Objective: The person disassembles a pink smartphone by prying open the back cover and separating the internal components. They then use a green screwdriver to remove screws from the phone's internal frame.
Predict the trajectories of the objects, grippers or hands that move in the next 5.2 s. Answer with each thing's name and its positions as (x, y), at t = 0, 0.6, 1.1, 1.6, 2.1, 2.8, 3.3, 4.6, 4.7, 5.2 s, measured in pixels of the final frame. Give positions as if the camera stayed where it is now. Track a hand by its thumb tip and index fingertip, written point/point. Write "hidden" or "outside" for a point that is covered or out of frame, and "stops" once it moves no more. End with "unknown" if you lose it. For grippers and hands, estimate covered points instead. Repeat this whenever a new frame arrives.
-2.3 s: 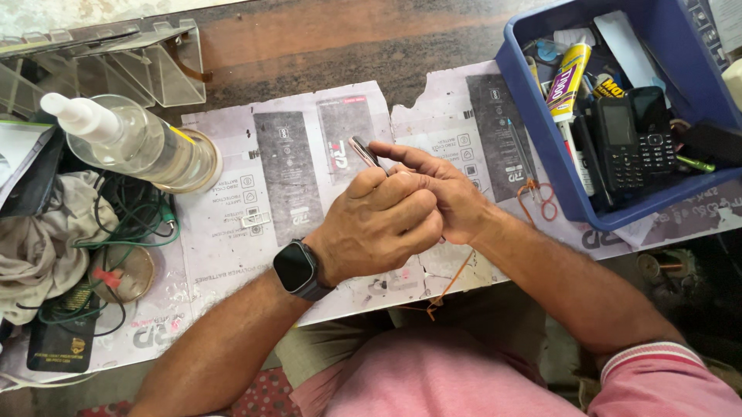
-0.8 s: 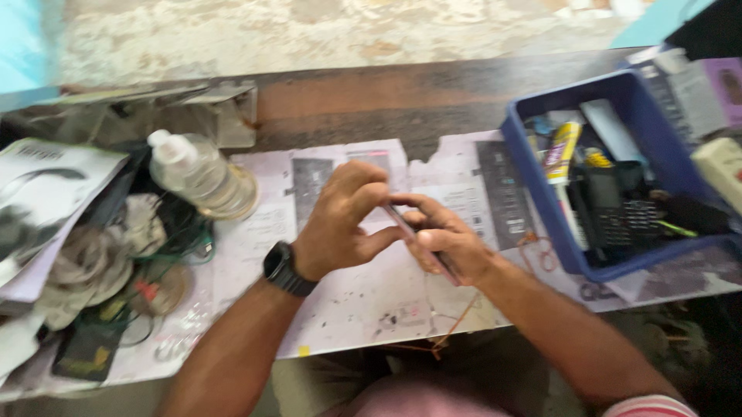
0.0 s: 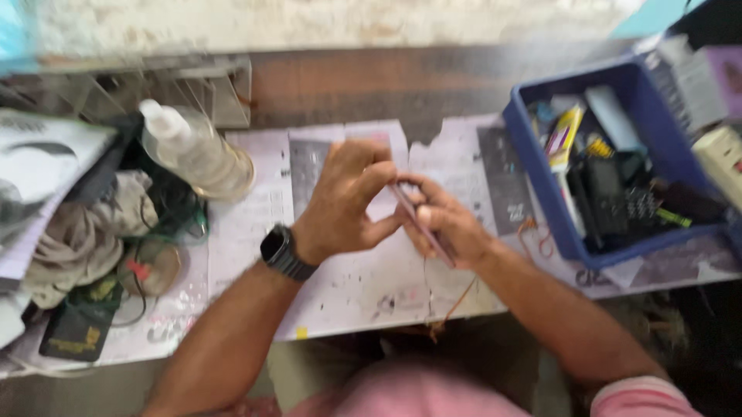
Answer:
smartphone body with black battery: (424, 222) (411, 207) (413, 213) (407, 190) (401, 185) (397, 193) (397, 186) (389, 180) (389, 179) (392, 169)
pink phone back cover: (421, 225) (408, 208) (410, 214) (403, 191) (397, 186) (393, 195) (393, 187) (384, 181) (385, 180) (386, 171)
left hand: (406, 213)/(392, 182) (422, 242)/(416, 222) (425, 242)/(415, 227) (422, 228)/(412, 206) (385, 178)/(366, 125) (382, 175)/(370, 124) (420, 243)/(410, 229) (412, 241)/(410, 241) (412, 240)/(414, 238) (421, 241)/(414, 242)
right hand: (423, 211)/(395, 177) (417, 185)/(394, 169) (414, 191)/(387, 173) (402, 173)/(383, 157) (402, 192)/(394, 135) (397, 198)/(390, 141) (394, 185)/(386, 147) (381, 219)/(379, 152) (381, 214)/(379, 152) (393, 197)/(384, 157)

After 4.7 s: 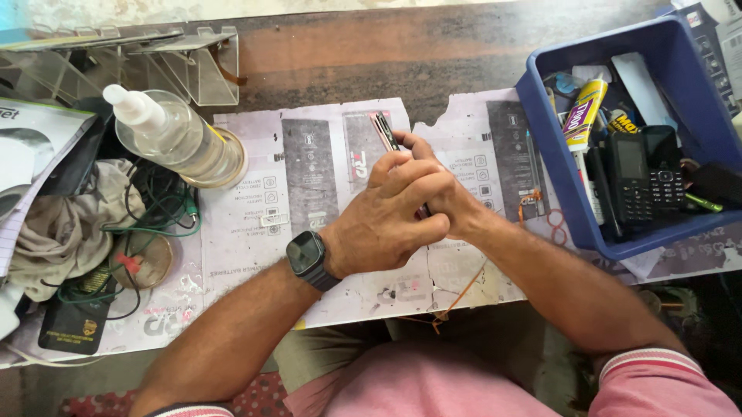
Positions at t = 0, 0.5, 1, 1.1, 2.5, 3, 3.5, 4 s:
smartphone body with black battery: (403, 166) (406, 155) (409, 152) (409, 149) (412, 167) (410, 169) (412, 166) (414, 162)
pink phone back cover: (399, 167) (400, 157) (402, 154) (402, 151) (406, 171) (403, 173) (397, 173) (396, 172)
left hand: (428, 231)/(431, 230) (438, 233)/(431, 235) (439, 229)/(432, 233) (441, 230)/(431, 230) (396, 146)/(376, 111) (395, 147)/(376, 105) (391, 147)/(376, 105) (387, 143)/(377, 102)
right hand: (394, 202)/(392, 137) (407, 184)/(397, 141) (417, 158)/(400, 146) (411, 168)/(396, 145) (416, 156)/(392, 130) (412, 161)/(396, 126) (409, 166)/(391, 129) (419, 161)/(393, 127)

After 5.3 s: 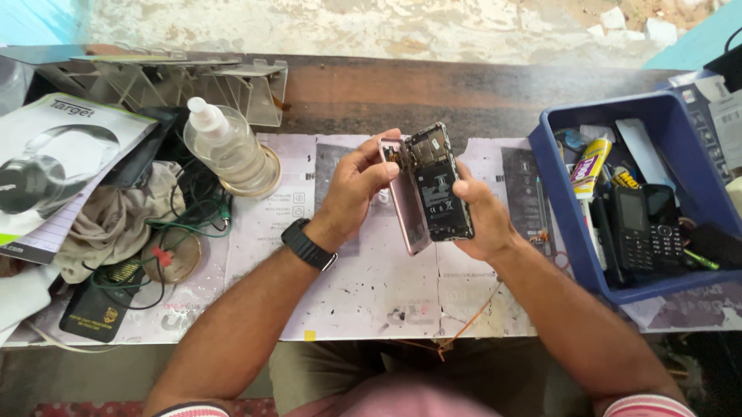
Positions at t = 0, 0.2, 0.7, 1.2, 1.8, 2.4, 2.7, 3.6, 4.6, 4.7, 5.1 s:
smartphone body with black battery: (438, 183) (440, 183) (439, 184) (440, 194) (417, 222) (416, 223) (412, 228) (416, 213) (421, 205) (420, 205) (429, 217)
pink phone back cover: (405, 197) (399, 194) (391, 193) (344, 208) (283, 241) (302, 233) stops
left hand: (390, 167)/(399, 135) (381, 161)/(398, 136) (373, 159)/(390, 154) (328, 199)/(326, 190) (296, 220)/(280, 207) (368, 196)/(362, 171) (387, 207)/(394, 177) (414, 199)/(412, 182) (425, 182)/(434, 194) (428, 188)/(434, 192) (435, 204)/(422, 205)
right hand: (458, 184)/(426, 160) (457, 185)/(428, 161) (454, 189)/(429, 160) (447, 176)/(423, 166) (426, 203)/(408, 188) (426, 210)/(425, 169) (424, 211)/(422, 175) (438, 195)/(434, 167) (435, 274)/(443, 256) (437, 274)/(447, 259) (455, 266)/(462, 244)

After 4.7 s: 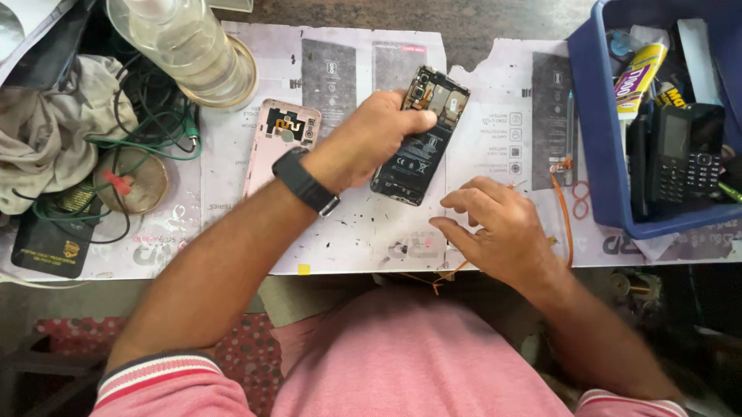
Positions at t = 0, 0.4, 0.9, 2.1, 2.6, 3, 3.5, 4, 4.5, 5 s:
smartphone body with black battery: (420, 136) (428, 150) (430, 142) (425, 148) stops
green screwdriver: (729, 191) (729, 191) (729, 191) (732, 159) (598, 209) (482, 149) (491, 162) (495, 150) (478, 130) hidden
left hand: (433, 114)/(438, 120) (438, 135)/(421, 135) (439, 131)/(407, 99) (430, 143)/(421, 79) (419, 156)/(424, 88) (409, 153)/(420, 93) (404, 156)/(405, 88) (397, 157)/(404, 83) (409, 139)/(418, 91) (466, 297)/(468, 264)
right hand: (433, 221)/(447, 204) (455, 212)/(466, 186) (468, 223)/(473, 213) outside (626, 219)/(603, 191) (462, 161)/(463, 151) (485, 141)/(483, 134) (490, 131)/(481, 132) (476, 133)/(476, 126) (530, 174)/(531, 170)

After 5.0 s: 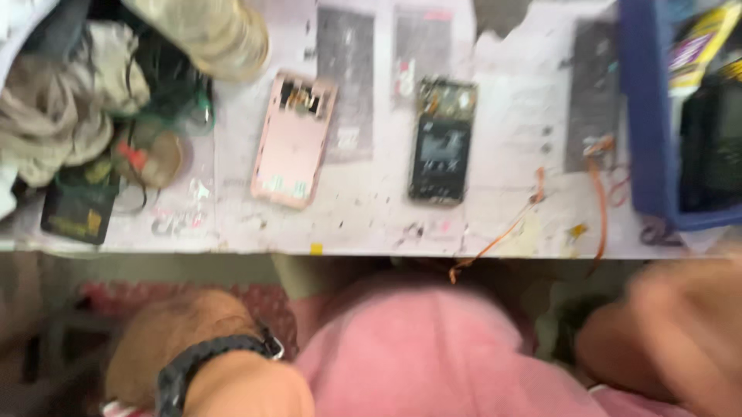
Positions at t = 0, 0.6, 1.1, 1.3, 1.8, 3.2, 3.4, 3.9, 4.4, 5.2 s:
pink phone back cover: (294, 139) (294, 139) (294, 139) (294, 139) (294, 139) (300, 104) (300, 99) (324, 118) (329, 125) (342, 108)
green screwdriver: hidden hidden hidden (605, 161) (526, 110) (435, 157) (433, 159) (395, 156) (371, 161) (362, 159)
small white SIM tray: hidden hidden hidden hidden hidden hidden hidden hidden (270, 137) (315, 86)
left hand: (459, 343)/(463, 312) (454, 317)/(463, 262) (443, 281)/(450, 198) (427, 200)/(432, 112) (403, 183)/(421, 102) (322, 155)/(260, 104) (321, 149)/(260, 95) (343, 173)/(283, 119) (269, 143)/(267, 130) (337, 154)/(310, 120)
right hand: (554, 177)/(555, 172) (540, 199)/(538, 196) (523, 192)/(519, 191) (558, 164)/(548, 167) (508, 113)/(537, 93) (435, 173)/(432, 149) (432, 174)/(430, 151) (396, 162)/(390, 145) (370, 169)/(367, 150) (392, 160)/(370, 140)

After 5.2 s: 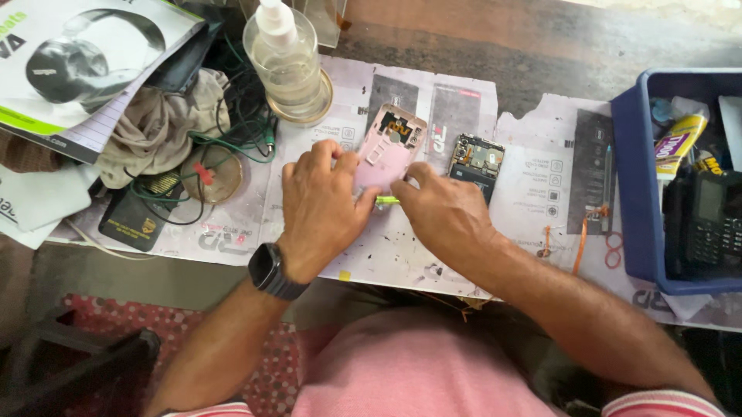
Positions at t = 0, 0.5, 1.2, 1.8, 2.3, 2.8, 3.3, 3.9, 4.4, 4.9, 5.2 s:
pink phone back cover: (387, 154) (374, 148) (373, 127) stops
green screwdriver: (392, 199) (518, 153) (508, 214) (508, 219) (496, 229) (478, 221) (485, 221) (484, 209) stops
left hand: (375, 192)/(357, 161) (388, 204)/(360, 159) (436, 243)/(443, 204) (431, 241)/(443, 190) (425, 238)/(439, 190) (422, 237)/(439, 191) (423, 231)/(440, 187) unknown
right hand: (418, 203)/(400, 184) (498, 157)/(504, 164) (498, 225)/(534, 194) (502, 225)/(545, 203) (485, 228)/(504, 227) (489, 225)/(492, 218) (489, 234)/(492, 222) (487, 218)/(493, 201) (495, 215)/(494, 199) (488, 218)/(492, 206) (490, 218)/(491, 206)

